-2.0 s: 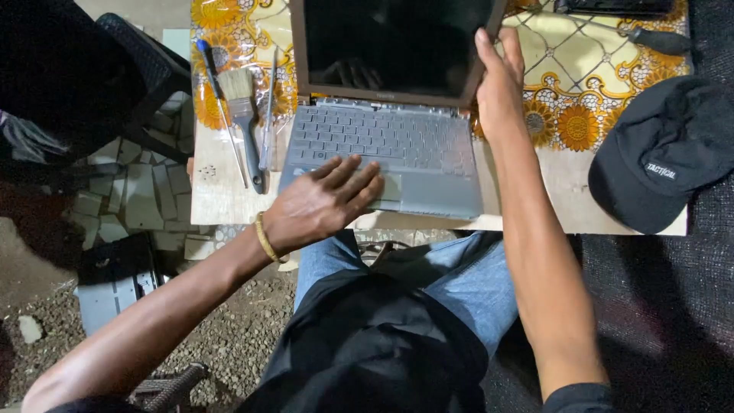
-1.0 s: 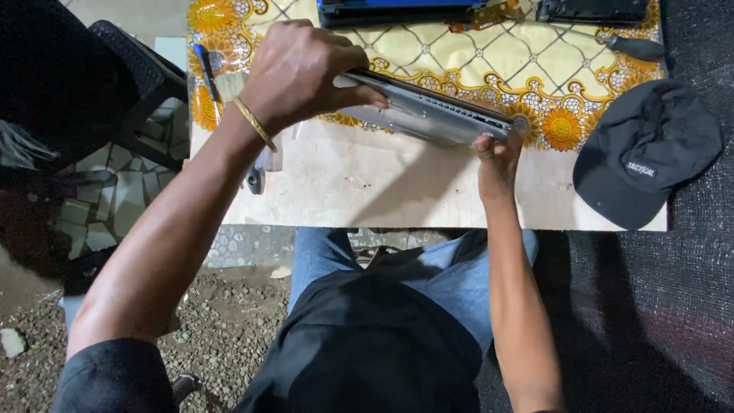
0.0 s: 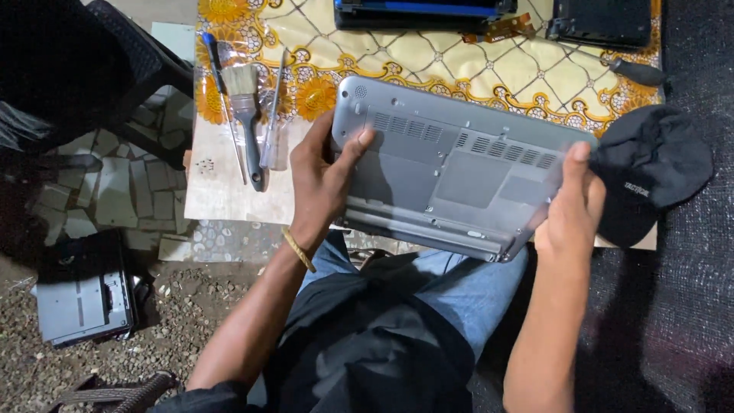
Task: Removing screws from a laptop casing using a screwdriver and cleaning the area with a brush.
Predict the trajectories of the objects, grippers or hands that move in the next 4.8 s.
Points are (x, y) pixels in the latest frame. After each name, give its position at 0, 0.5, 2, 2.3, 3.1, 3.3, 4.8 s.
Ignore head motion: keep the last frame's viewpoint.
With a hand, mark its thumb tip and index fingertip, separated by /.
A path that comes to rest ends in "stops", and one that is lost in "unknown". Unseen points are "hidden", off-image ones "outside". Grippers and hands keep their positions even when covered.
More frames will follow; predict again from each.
silver laptop: (453, 172) (412, 169) (414, 158) (414, 163) (414, 163) (414, 163) (420, 152)
blue-capped screwdriver: (221, 92) (221, 92) (221, 92) (221, 92) (221, 92) (225, 89) (606, 194)
left hand: (375, 132)/(358, 111) (337, 167)/(331, 176) (455, 237)/(471, 256) (458, 283)/(456, 311) (251, 138)/(231, 144) (228, 136)/(217, 144) (455, 233)/(455, 223)
right hand: (582, 127)/(566, 151) (471, 91)/(474, 108) (361, 91)/(360, 90) (529, 188)/(524, 178) (518, 263)/(513, 263) (502, 262)/(497, 263) (590, 183)/(545, 200)

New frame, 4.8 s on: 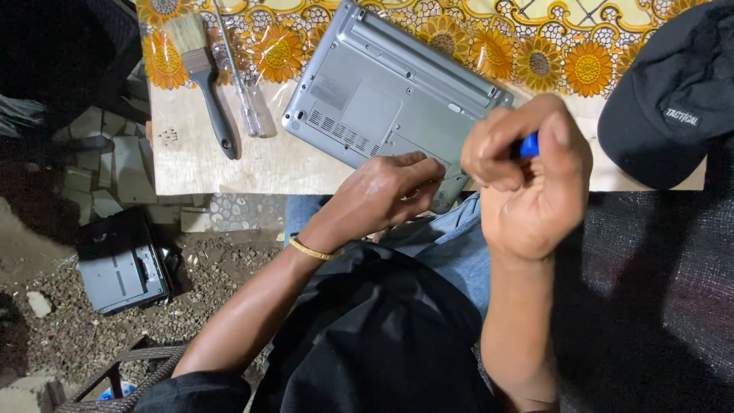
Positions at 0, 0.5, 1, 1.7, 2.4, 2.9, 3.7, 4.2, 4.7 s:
silver laptop: (393, 106) (395, 99) (396, 95) (397, 102) (405, 86) (407, 96) (563, 175) (631, 154) (713, 129)
blue-capped screwdriver: (528, 146) (479, 218) (450, 194) (499, 182) (540, 140) (545, 149) (684, 290) (689, 301) (694, 310)
clear-handled screwdriver: (237, 75) (237, 75) (237, 75) (237, 75) (237, 75) (237, 75) (237, 75) (237, 75) (222, 77)
left hand: (428, 198)/(426, 186) (427, 220)/(428, 206) (424, 200)/(423, 183) (403, 192)/(424, 129) (429, 180)/(431, 111) (334, 103)/(305, 85) (391, 112)/(404, 121) (410, 150)/(398, 92) (233, 117)/(206, 91)
right hand: (550, 127)/(498, 154) (481, 225)/(472, 221) (460, 180)/(457, 180) (496, 184)/(489, 170) (577, 119)/(548, 128) (512, 145)/(522, 130) (674, 260)/(684, 218) unknown

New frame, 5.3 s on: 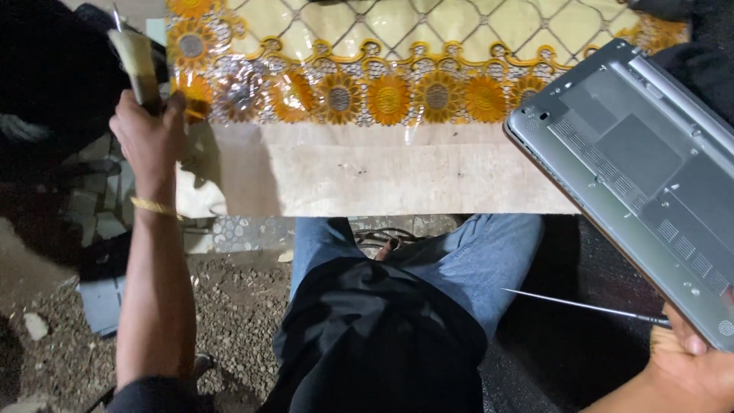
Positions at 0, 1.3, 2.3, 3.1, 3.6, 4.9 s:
silver laptop: (648, 178) (390, 101) (365, 118) (366, 112) stops
blue-capped screwdriver: (654, 320) (495, 164) (477, 155) (529, 338) (607, 197) (462, 147)
grey-handled paintbrush: (145, 86) (249, 108) (292, 92) (461, 33) (451, 48) (451, 48)
clear-handled screwdriver: (124, 40) (250, 37) hidden hidden (454, 26) (454, 26)
left hand: (177, 98)/(158, 105) (298, 112)/(287, 129) (310, 125)/(283, 128) (438, 50)/(452, 11) (342, 154)/(334, 137) (437, 172)/(436, 161)
right hand: outside/(726, 267) (469, 113)/(477, 99) (448, 158)/(464, 162) (516, 308)/(506, 312) outside/(628, 196) (450, 111)/(447, 120)

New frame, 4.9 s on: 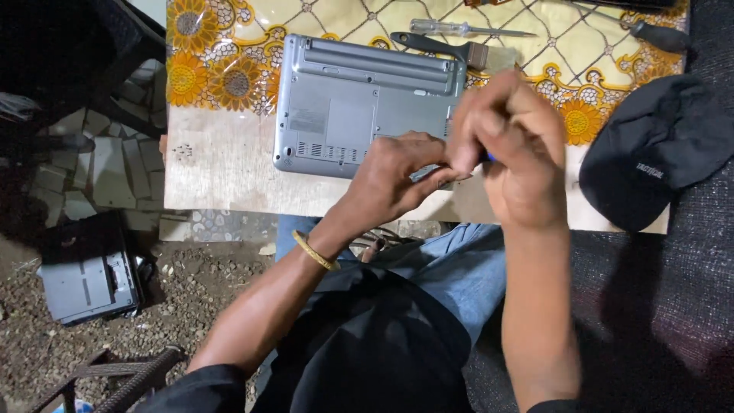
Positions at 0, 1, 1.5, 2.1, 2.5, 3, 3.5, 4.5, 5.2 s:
blue-capped screwdriver: (487, 157) (483, 157) (502, 176) (498, 136) (498, 138) (500, 134) (500, 127) (463, 137) (498, 126)
left hand: (451, 177)/(451, 166) (450, 187)/(459, 175) (458, 190)/(461, 174) (474, 176)/(488, 127) (469, 172)/(475, 150) (487, 163)/(460, 145) (484, 170)/(502, 128) (480, 173)/(478, 153) (468, 161)/(478, 134)
right hand: (480, 120)/(474, 129) (489, 136)/(478, 140) (524, 126)/(487, 158) (481, 148)/(521, 119) (485, 156)/(508, 126) (469, 143)/(505, 111) (488, 144)/(497, 118) (446, 159)/(480, 115) (469, 148)/(508, 88)

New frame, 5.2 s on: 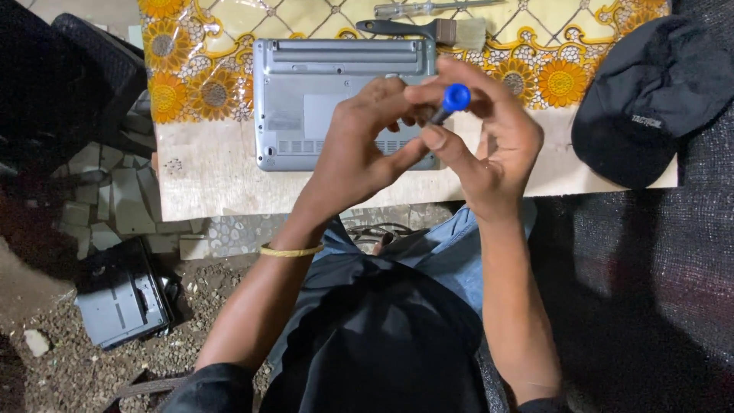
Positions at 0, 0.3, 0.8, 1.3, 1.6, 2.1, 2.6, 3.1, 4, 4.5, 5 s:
blue-capped screwdriver: (448, 104) (442, 102) (452, 105) (440, 103) (443, 104) (470, 105) (475, 100) (466, 87) (446, 47) (378, 57) (345, 56)
left hand: (429, 144)/(434, 116) (431, 138)/(425, 117) (428, 145)/(436, 110) (429, 139)/(428, 110) (426, 138)/(429, 105) (440, 144)/(439, 112) (445, 139)/(441, 124) (456, 125)/(447, 111) (455, 77)/(451, 60) (396, 89)/(388, 85) (365, 89)/(355, 85)
right hand: (420, 131)/(445, 64) (422, 129)/(436, 82) (414, 123)/(438, 91) (415, 125)/(436, 88) (413, 126)/(437, 88) (425, 112)/(437, 83) (432, 106)/(444, 79) (463, 117)/(488, 58) (483, 140)/(489, 130) (504, 107)/(507, 101) (521, 3)/outside

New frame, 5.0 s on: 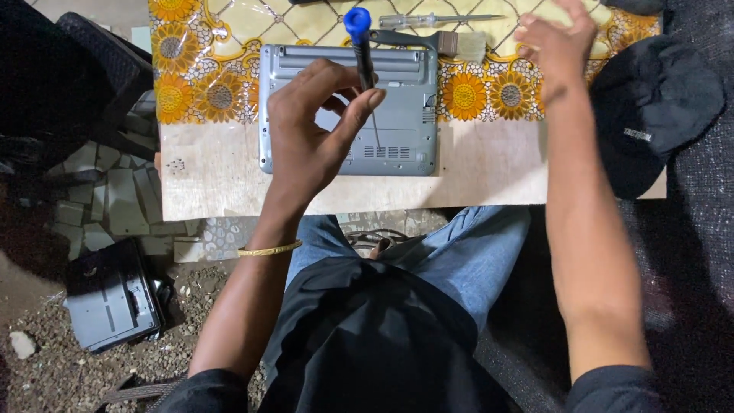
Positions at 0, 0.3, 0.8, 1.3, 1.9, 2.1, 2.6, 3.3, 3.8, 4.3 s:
blue-capped screwdriver: (365, 64) (364, 62) (369, 69) (413, 95) (490, 137) (481, 117) (494, 106) (487, 149) (503, 149) (522, 154)
left hand: (383, 97)/(373, 92) (385, 96)/(375, 87) (392, 94)/(396, 72) (427, 129)/(427, 113) (463, 161)/(469, 147) (465, 145)/(472, 120) (475, 133)/(486, 114) (473, 168)/(488, 148) (468, 172)/(469, 166) (466, 177)/(482, 163)
right hand: (527, 23)/outside (496, 87)/(500, 77) (479, 141)/(482, 137) (483, 136)/(485, 135) (492, 144)/(492, 135) (484, 144)/(487, 141) (487, 147)/(488, 146) (486, 148)/(496, 136) (542, 136)/(516, 154) (545, 129)/(516, 155)

